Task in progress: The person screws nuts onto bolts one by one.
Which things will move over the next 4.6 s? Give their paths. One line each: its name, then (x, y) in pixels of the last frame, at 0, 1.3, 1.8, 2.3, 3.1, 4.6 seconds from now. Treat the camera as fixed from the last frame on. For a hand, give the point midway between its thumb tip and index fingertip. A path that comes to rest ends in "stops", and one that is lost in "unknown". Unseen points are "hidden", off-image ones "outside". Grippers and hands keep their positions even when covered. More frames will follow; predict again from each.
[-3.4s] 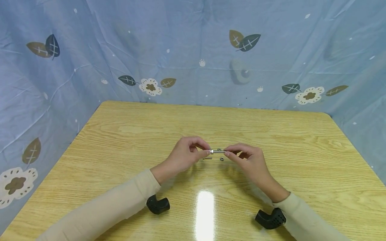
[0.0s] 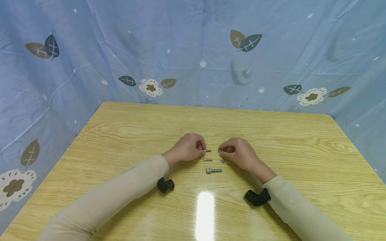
small silver bolt: (207, 151) (213, 148) (215, 146) (216, 146) (216, 146) hidden
left hand: (206, 153) (212, 149) (214, 148) (216, 148) (215, 148) (196, 162)

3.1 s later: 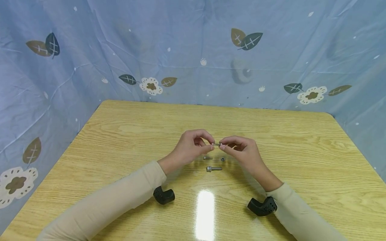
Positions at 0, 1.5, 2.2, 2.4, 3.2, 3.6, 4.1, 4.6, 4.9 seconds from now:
small silver bolt: (216, 144) hidden (214, 145) (216, 146) (216, 148) (214, 148) (210, 150) stops
small silver nut: (220, 144) (222, 146) (221, 146) (220, 146) (220, 148) (218, 160) (218, 160) (225, 138) (224, 139)
left hand: (216, 146) (197, 160) (213, 147) (214, 147) (215, 150) (212, 150) (209, 152) stops
right hand: (222, 145) (224, 148) (223, 147) (222, 147) (223, 149) (225, 146) (233, 142) (225, 141) (225, 141)

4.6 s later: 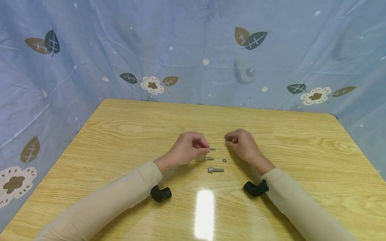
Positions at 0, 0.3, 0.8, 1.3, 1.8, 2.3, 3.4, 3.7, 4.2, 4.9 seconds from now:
small silver nut: (227, 139) (226, 140) (221, 146) stops
left hand: (211, 151) (210, 150) (216, 149) stops
right hand: (226, 141) (227, 142) (223, 144) (221, 148) stops

